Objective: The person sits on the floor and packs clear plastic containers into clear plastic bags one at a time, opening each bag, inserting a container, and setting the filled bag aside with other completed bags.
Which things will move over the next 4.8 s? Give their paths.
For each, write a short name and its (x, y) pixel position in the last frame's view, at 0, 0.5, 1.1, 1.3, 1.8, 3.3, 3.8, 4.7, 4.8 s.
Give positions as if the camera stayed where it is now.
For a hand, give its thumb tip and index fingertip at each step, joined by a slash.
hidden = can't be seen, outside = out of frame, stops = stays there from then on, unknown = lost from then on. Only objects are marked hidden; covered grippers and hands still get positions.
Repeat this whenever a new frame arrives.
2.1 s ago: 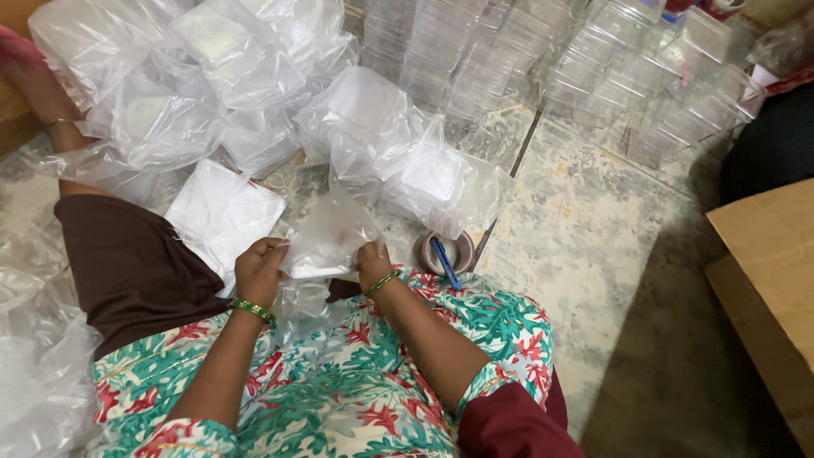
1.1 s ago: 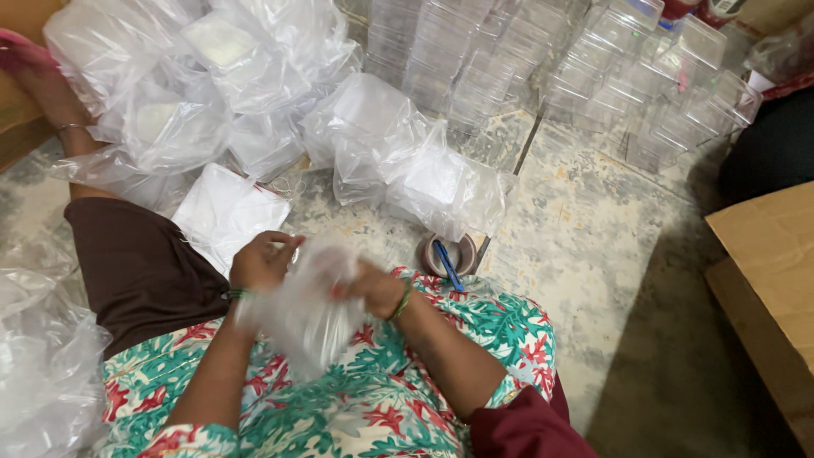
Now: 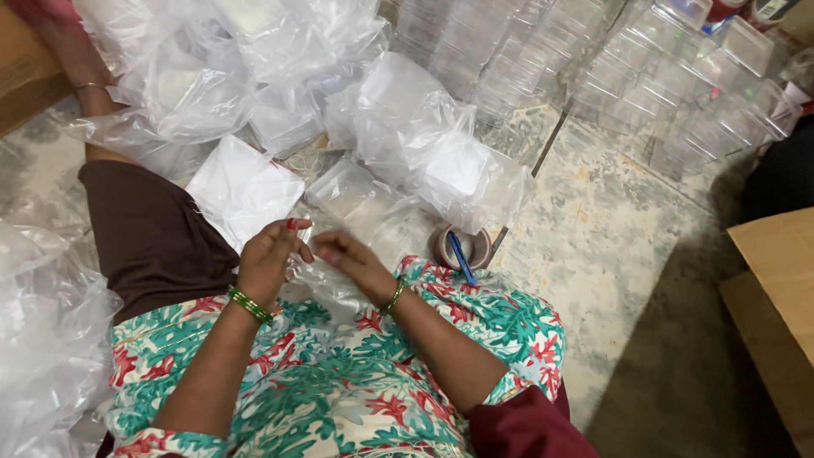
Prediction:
clear plastic bag: (318, 274) (323, 269) (316, 319) (328, 309) (349, 315) (339, 249) (330, 273) (331, 291) (330, 293)
shallow clear plastic container: (316, 242) (316, 242) (316, 242) (316, 242) (316, 242) hidden (329, 266) (330, 284) (331, 287)
left hand: (291, 228)/(304, 227) (312, 244)/(314, 240) (303, 234)/(301, 256) (305, 238)/(302, 262) (313, 251)/(321, 264) (316, 221)/(313, 226) (305, 245)/(295, 256) (311, 245)/(319, 245) (315, 247)/(319, 251)
right hand: (324, 258)/(320, 243) (338, 243)/(335, 246) (326, 260)/(324, 257) (327, 257)/(326, 256) (332, 257)/(336, 264) (369, 223)/(367, 221) (347, 238)/(341, 236) (352, 246)/(353, 245) (351, 246)/(354, 246)

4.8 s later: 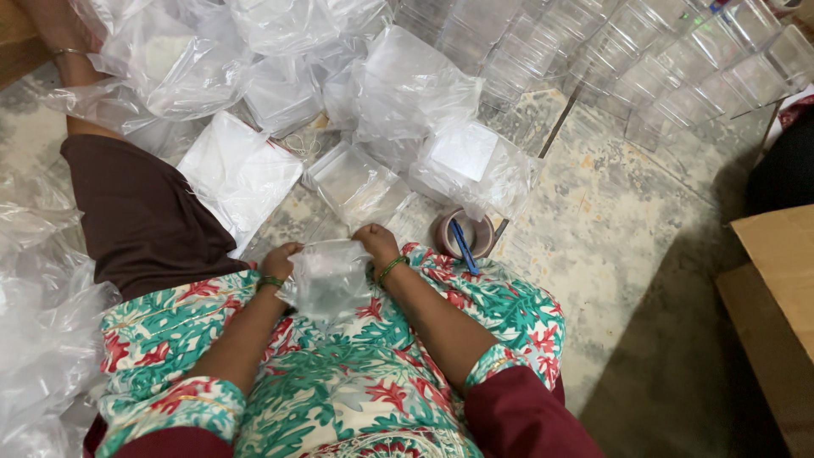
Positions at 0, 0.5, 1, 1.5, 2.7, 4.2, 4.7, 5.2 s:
clear plastic bag: (327, 277) (322, 283) (278, 308) (357, 182) (345, 174) stops
shallow clear plastic container: (328, 271) (324, 277) (283, 299) (353, 178) (343, 171) stops
left hand: (311, 230)/(316, 234) (302, 227)/(303, 231) (330, 239)/(325, 248) (340, 252)/(334, 254) (231, 286)/(219, 275) (138, 310)/(116, 291) (88, 282)/(50, 249) (60, 266)/(16, 207)
right hand: (349, 229)/(352, 229) (332, 230)/(330, 238) (311, 315)/(287, 287) (368, 188)/(369, 187) (379, 171)/(381, 173) (344, 243)/(348, 223) (333, 248)/(339, 230) (336, 255)/(337, 237)

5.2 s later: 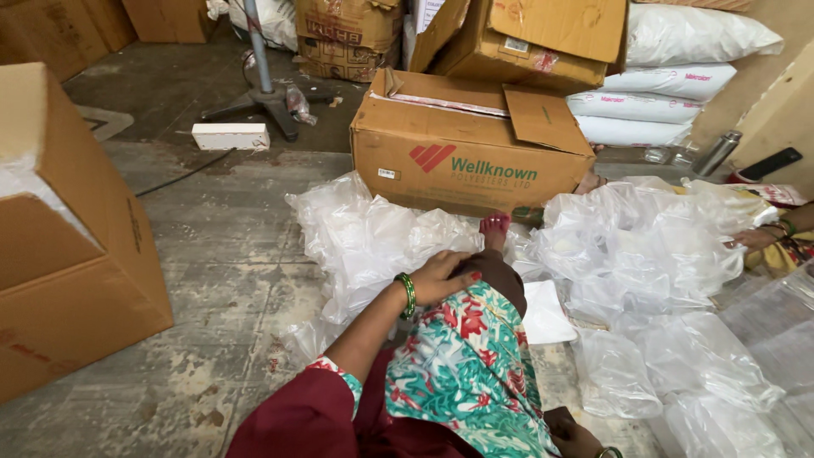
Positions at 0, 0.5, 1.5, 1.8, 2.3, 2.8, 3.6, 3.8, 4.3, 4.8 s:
left hand: (474, 281)/(474, 255) (485, 241)/(497, 259) (468, 272)/(476, 260) (459, 271)/(453, 282) (521, 239)/(517, 250) (471, 279)/(463, 283) (392, 308)/(407, 309) (322, 307)/(329, 305) (293, 296)/(290, 300) (263, 281)/(203, 325)
right hand: (532, 428)/(538, 419) (521, 429)/(520, 417) outside/(502, 447) outside/(487, 441) (476, 444)/(460, 437) (472, 433)/(465, 435) (487, 395)/(482, 400) (490, 390)/(480, 393) (442, 404)/(441, 403) (414, 416)/(405, 404)

